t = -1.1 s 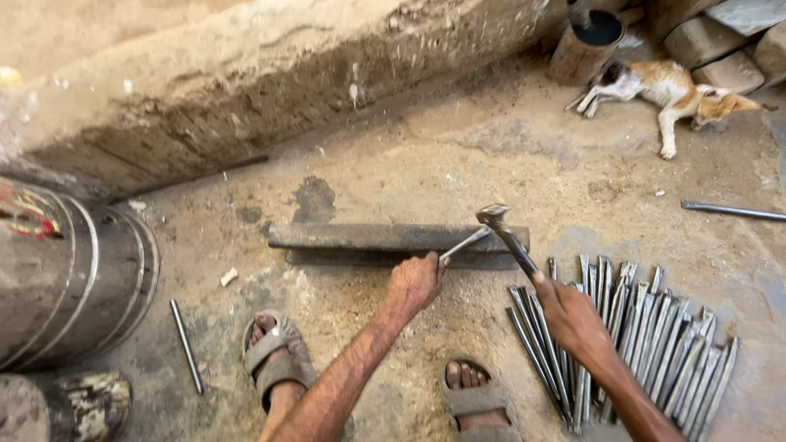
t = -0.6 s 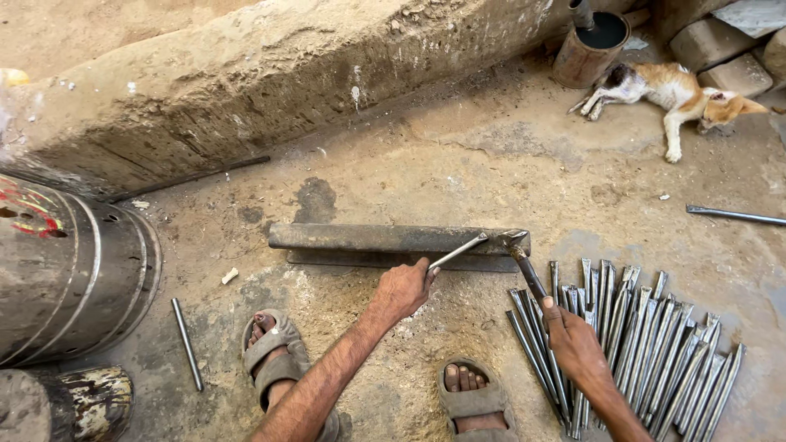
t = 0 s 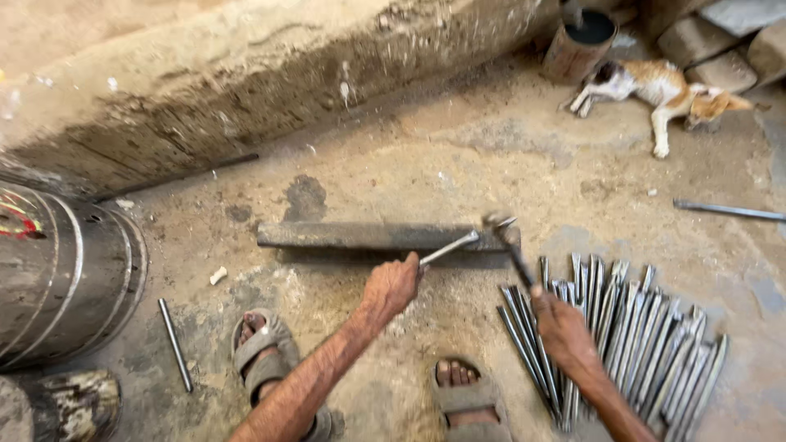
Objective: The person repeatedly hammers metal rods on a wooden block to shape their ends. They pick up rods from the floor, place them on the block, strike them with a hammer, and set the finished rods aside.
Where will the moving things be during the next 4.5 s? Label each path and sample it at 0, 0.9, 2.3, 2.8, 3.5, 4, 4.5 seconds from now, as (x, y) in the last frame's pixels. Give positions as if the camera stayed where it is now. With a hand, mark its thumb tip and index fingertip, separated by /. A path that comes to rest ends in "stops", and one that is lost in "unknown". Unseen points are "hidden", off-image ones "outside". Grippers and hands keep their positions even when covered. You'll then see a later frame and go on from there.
metal hammer: (516, 258) (504, 264) (507, 379) stops
shiny steel rod: (446, 249) (446, 249) (541, 340) hidden hidden hidden hidden
shiny steel rod: (731, 210) (731, 210) (731, 210) (731, 210) (740, 203) (742, 227) (716, 280)
left hand: (421, 266)/(407, 269) (423, 266)/(409, 269) (547, 364)/(530, 372) (353, 333)/(351, 329) (299, 396)/(295, 398) (302, 397)/(296, 401) (311, 381)/(303, 386)
right hand: (538, 288)/(535, 318) (527, 293)/(522, 317) (560, 373)/(569, 382) (717, 231)/(730, 217) (714, 211)/(715, 196) (710, 221)/(713, 215) (705, 289)/(717, 270)

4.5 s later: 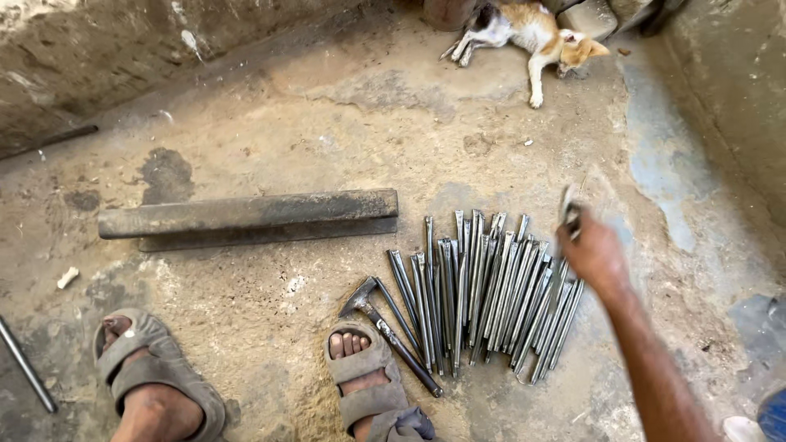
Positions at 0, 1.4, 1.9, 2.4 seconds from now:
shiny steel rod: (570, 221) hidden hidden (396, 262)
shiny steel rod: (25, 365) (24, 346) outside outside
left hand: (208, 367)/(200, 373) (61, 369)/(36, 384) outside outside

